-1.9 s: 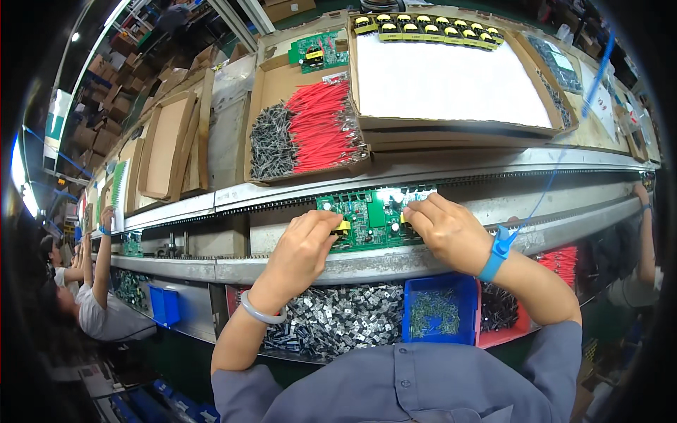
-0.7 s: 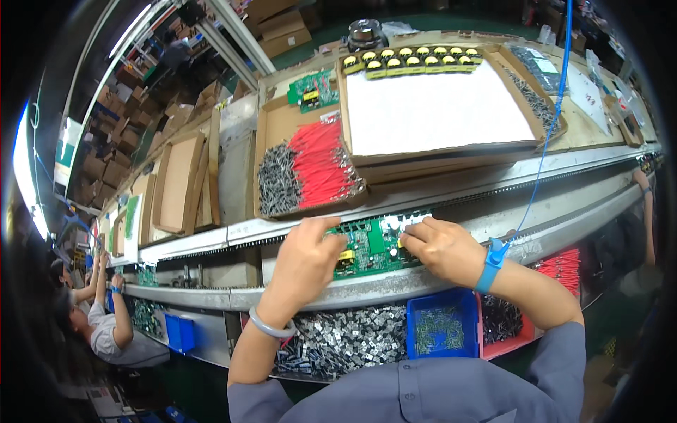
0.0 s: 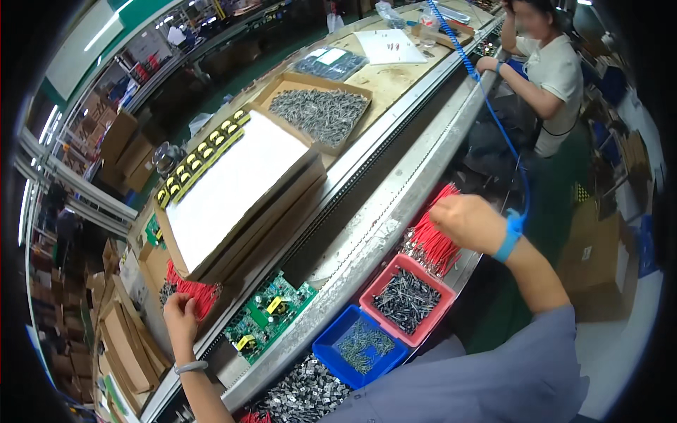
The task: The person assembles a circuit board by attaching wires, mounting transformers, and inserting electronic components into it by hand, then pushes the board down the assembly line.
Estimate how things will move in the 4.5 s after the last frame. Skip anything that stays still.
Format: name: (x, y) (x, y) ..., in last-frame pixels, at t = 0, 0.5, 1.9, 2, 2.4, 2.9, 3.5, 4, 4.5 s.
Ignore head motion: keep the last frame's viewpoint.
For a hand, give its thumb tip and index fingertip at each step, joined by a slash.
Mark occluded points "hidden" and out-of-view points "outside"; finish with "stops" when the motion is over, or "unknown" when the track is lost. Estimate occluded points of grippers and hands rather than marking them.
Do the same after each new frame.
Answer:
red wire with terminal: hidden hidden (205, 324) (218, 319) (238, 304) (245, 298) (238, 291) stops
red wire with terminal: hidden hidden (388, 240) (356, 256) (310, 285) (314, 283) (289, 274) hidden hidden
left hand: (190, 300)/(187, 297) (161, 285)/(158, 280) (223, 322)/(217, 318) (226, 321)/(220, 317) (249, 300)/(244, 300) (256, 296)/(252, 296) (236, 332)/(237, 326) (212, 353)/(210, 345) (211, 344)/(209, 335)
right hand: (442, 223)/(439, 217) (414, 238)/(415, 232) (395, 241)/(386, 237) (365, 259)/(357, 254) (322, 288)/(313, 280) (322, 287)/(316, 280) (291, 277)/(290, 272) (265, 290)/(265, 284) (266, 288)/(261, 274)

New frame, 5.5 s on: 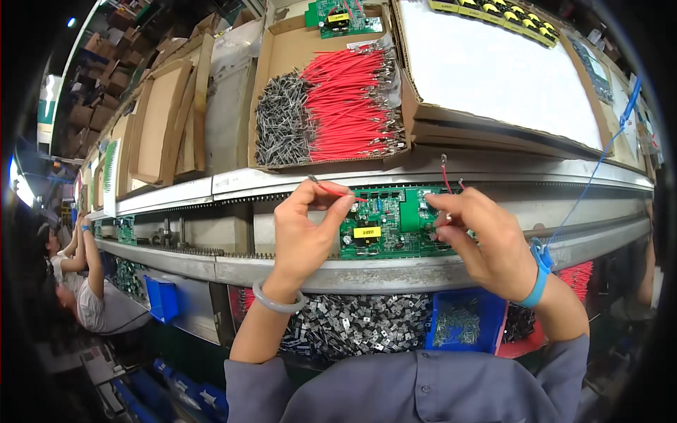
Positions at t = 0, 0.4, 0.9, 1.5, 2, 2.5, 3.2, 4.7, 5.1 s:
red wire with terminal: (336, 192) (346, 192) (356, 190) (354, 180) stops
red wire with terminal: (446, 219) (441, 223) (442, 222) (410, 205) (403, 196) (379, 194) stops
red wire with terminal: hidden hidden hidden hidden hidden hidden (292, 238) (339, 228) (334, 226)
left hand: (348, 199)/(343, 190) (354, 201)/(350, 194) (359, 199)/(355, 196) (355, 204)/(343, 183) (247, 301)/(247, 290) (251, 296)/(252, 286) (279, 243)/(282, 237) (322, 235)/(327, 226) (325, 244)/(319, 212)
right hand: (443, 230)/(434, 209) (433, 232)/(431, 220) (430, 228)/(428, 219) (415, 211)/(420, 207) (412, 204)/(417, 201) (427, 281)/(448, 270) (578, 277)/(581, 278) (447, 227)/(448, 215) (445, 227)/(445, 219)

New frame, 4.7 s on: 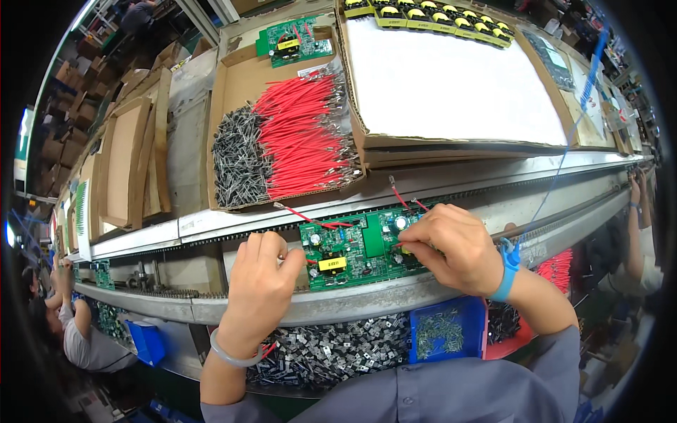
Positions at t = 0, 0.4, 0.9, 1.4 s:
red wire with terminal: (305, 261) (300, 260) (309, 249) (318, 229)
left hand: (289, 269)/(292, 260) (294, 277)/(283, 247) (303, 281)/(308, 263) (302, 270)/(310, 248)
right hand: (412, 247)/(410, 236) (411, 247)/(409, 240) (393, 291)/(379, 266) (322, 295)/(334, 269)

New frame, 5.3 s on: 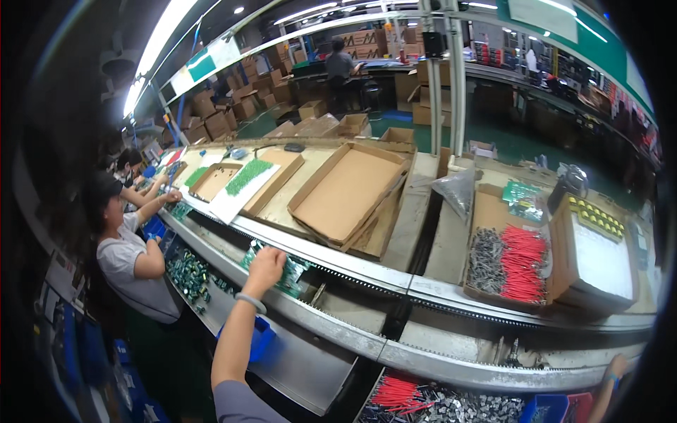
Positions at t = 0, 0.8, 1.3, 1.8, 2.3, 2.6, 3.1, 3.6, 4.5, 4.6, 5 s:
green circuit board: (277, 269) (450, 329) (510, 342) stops
small gray leaded component: hidden hidden hidden (496, 263) (521, 320) (523, 353) (548, 353) (536, 346) hidden hidden hidden
left hand: (284, 254)/(281, 256) (475, 331)/(459, 305) (517, 345)/(521, 329) (485, 306)/(486, 287) (503, 328)/(504, 324) (519, 350)/(516, 342) (489, 271)/(494, 271) (497, 258)/(500, 257) (458, 358)/(463, 354) stops

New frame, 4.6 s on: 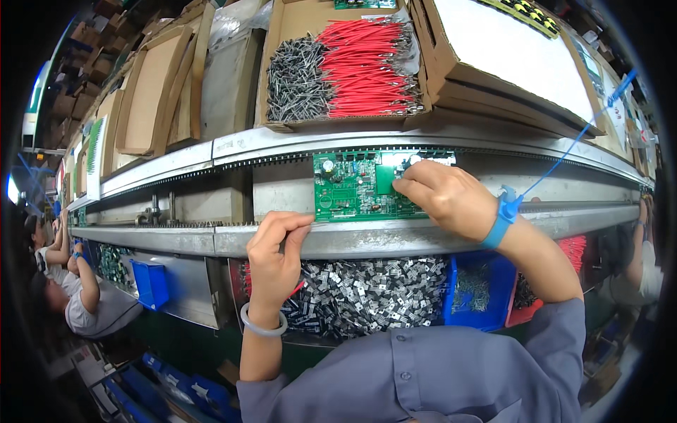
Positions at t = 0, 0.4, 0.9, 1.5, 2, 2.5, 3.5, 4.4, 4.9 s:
small gray leaded component: (317, 220) (313, 219) (308, 199) (323, 195) hidden hidden hidden hidden hidden
left hand: (304, 225)/(307, 219) (300, 224)/(303, 217) (298, 205)/(302, 199) (314, 202)/(319, 195) (313, 195)/(319, 189) (326, 185)/(327, 177) (331, 182)/(330, 175) (334, 218)/(326, 195) unknown
right hand: (420, 199)/(404, 186) (417, 200)/(406, 190) (415, 202)/(414, 196) (413, 201)/(412, 197) (408, 193)/(407, 186) (529, 242)/(525, 231) (526, 249)/(523, 242) (527, 241)/(525, 231) (537, 255)/(542, 252)

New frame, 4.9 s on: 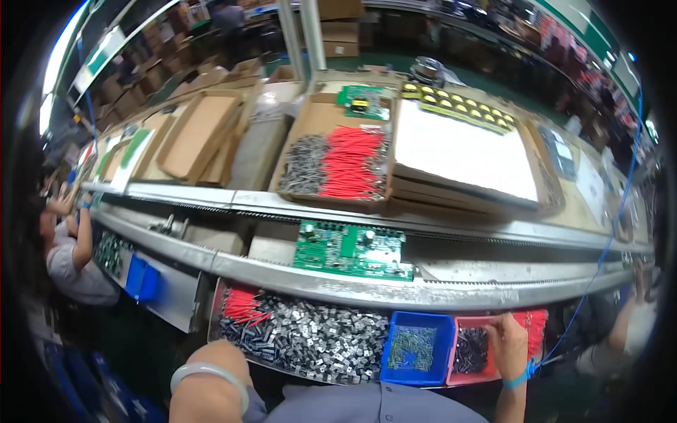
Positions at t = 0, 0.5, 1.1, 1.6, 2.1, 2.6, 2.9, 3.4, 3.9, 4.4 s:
small black component: hidden hidden (404, 249) (409, 261) (408, 264) hidden hidden hidden hidden hidden
small black component: hidden hidden hidden hidden hidden (365, 314) (343, 288) (335, 261) (338, 256) (340, 259)
right hand: (491, 332)/(496, 329) (495, 324)/(502, 322) (411, 256)/(410, 251) (416, 266)/(419, 261) (414, 266)/(418, 264) (415, 270)/(416, 267) (412, 268)/(414, 265) (403, 267)/(414, 261) (418, 314)/(433, 308) (417, 353)/(420, 347)

